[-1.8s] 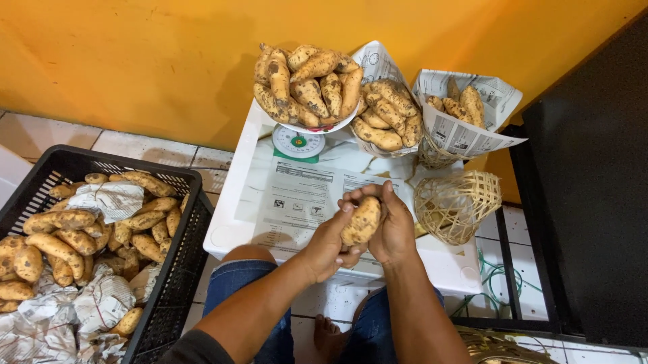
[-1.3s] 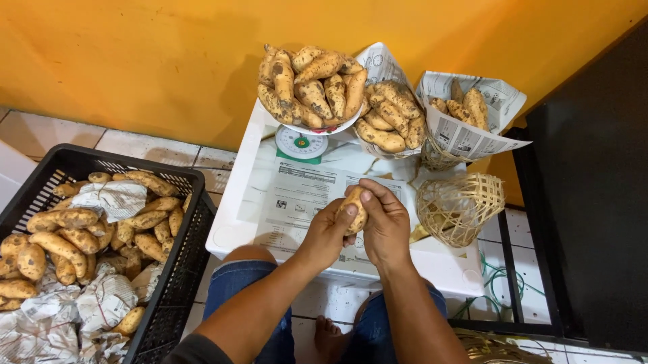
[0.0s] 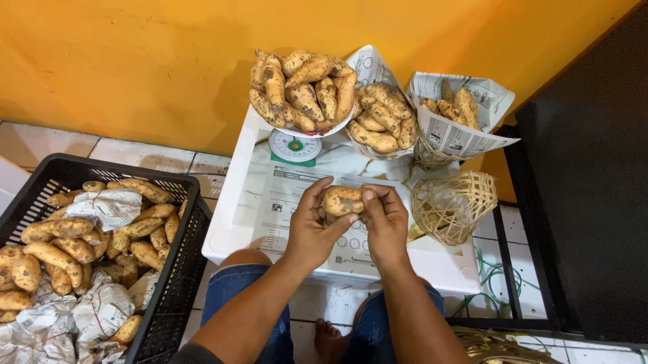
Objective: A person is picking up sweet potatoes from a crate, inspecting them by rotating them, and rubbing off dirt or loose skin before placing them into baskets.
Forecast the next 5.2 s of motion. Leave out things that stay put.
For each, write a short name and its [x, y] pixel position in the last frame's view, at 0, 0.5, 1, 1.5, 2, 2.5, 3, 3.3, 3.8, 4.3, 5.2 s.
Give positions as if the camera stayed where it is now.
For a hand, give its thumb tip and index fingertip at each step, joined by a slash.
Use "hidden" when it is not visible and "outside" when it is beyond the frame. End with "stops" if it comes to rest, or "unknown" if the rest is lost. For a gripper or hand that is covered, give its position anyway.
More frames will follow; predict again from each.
sweet potato: [343, 200] [329, 204] [324, 208] [328, 206] [341, 207] [343, 212] [344, 196] [350, 200] [345, 198] [334, 201] [334, 199]
left hand: [351, 219]/[329, 180] [309, 195]/[318, 185] [289, 191]/[316, 182] [346, 212]/[328, 181] [341, 215]/[340, 185] [346, 215]/[346, 186] [349, 220]/[339, 177] [349, 220]/[345, 184] [339, 205]/[338, 183] [321, 196]/[331, 183] [315, 191]/[324, 180]
right hand: [371, 193]/[366, 189] [344, 206]/[346, 198] [346, 207]/[333, 201] [364, 197]/[363, 214] [344, 208]/[343, 187] [351, 195]/[348, 184] [348, 205]/[363, 172] [357, 196]/[365, 174] [349, 201]/[365, 184] [345, 205]/[350, 190] [343, 201]/[347, 185]

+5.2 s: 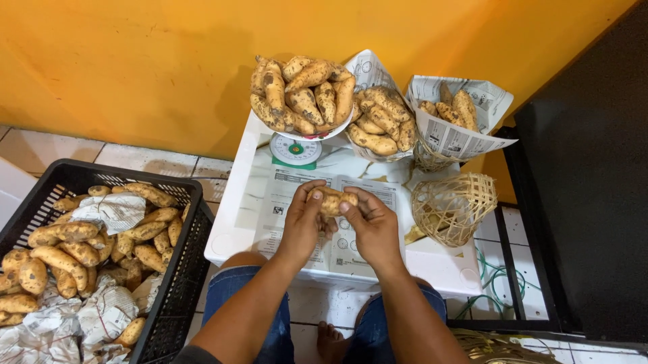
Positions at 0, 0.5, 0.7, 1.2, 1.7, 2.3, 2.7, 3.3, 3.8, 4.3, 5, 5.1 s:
sweet potato: [333, 201] [332, 201] [334, 203] [338, 202] [341, 201] [337, 207] [332, 205] [334, 212] [332, 210] [329, 216] [331, 216] [336, 216]
left hand: [315, 193]/[324, 183] [327, 202]/[323, 186] [323, 196]/[324, 188] [322, 193]/[330, 197] [329, 207]/[331, 185] [315, 190]/[336, 198] [326, 201]/[330, 187] [318, 190]/[331, 204] [317, 201]/[328, 193] [313, 196]/[331, 215] [333, 207]/[337, 204] [337, 212]/[340, 203]
right hand: [342, 203]/[346, 187] [352, 197]/[349, 185] [352, 197]/[349, 186] [354, 200]/[351, 186] [355, 196]/[353, 183] [336, 215]/[338, 189] [343, 206]/[342, 192] [326, 223]/[339, 200] [351, 202]/[339, 196] [352, 206]/[343, 211] [361, 199]/[352, 206] [363, 199]/[351, 207]

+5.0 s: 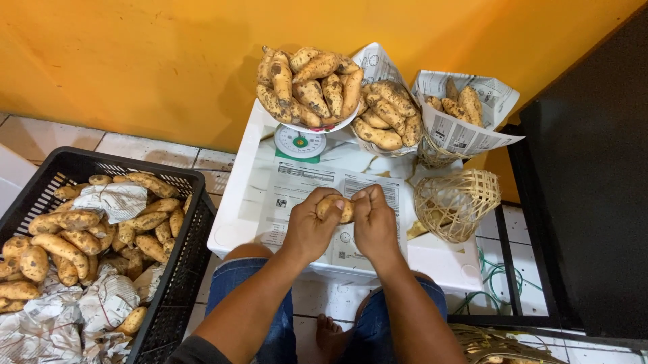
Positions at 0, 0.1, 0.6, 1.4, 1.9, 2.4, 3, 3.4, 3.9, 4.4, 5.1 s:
sweet potato: [335, 209] [340, 210] [340, 211] [342, 207] [339, 201] [344, 206] [329, 197] [330, 197] [332, 196] [329, 202] [344, 208]
left hand: [338, 201]/[341, 198] [342, 206]/[344, 197] [322, 192]/[345, 199] [332, 186]/[337, 212] [324, 188]/[329, 193] [324, 196]/[333, 197] [331, 194]/[325, 186] [303, 185]/[318, 197] [333, 186]/[335, 183] [332, 198]/[323, 177] [352, 236]/[338, 184]
right hand: [365, 193]/[356, 200] [367, 194]/[355, 201] [360, 193]/[351, 213] [339, 213]/[342, 200] [348, 202]/[344, 188] [343, 201]/[336, 193] [348, 196]/[338, 184] [350, 196]/[337, 177] [336, 203]/[338, 178] [351, 196]/[346, 183] [337, 209]/[342, 185]

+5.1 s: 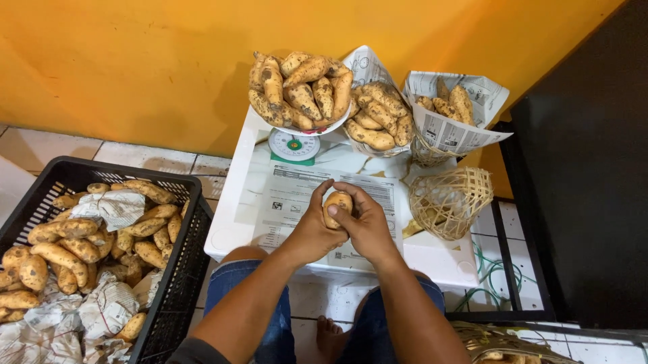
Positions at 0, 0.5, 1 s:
left hand: [346, 235]/[332, 184] [355, 243]/[344, 192] [360, 243]/[344, 194]
right hand: [330, 209]/[335, 185] [323, 213]/[332, 200] [326, 210]/[334, 203]

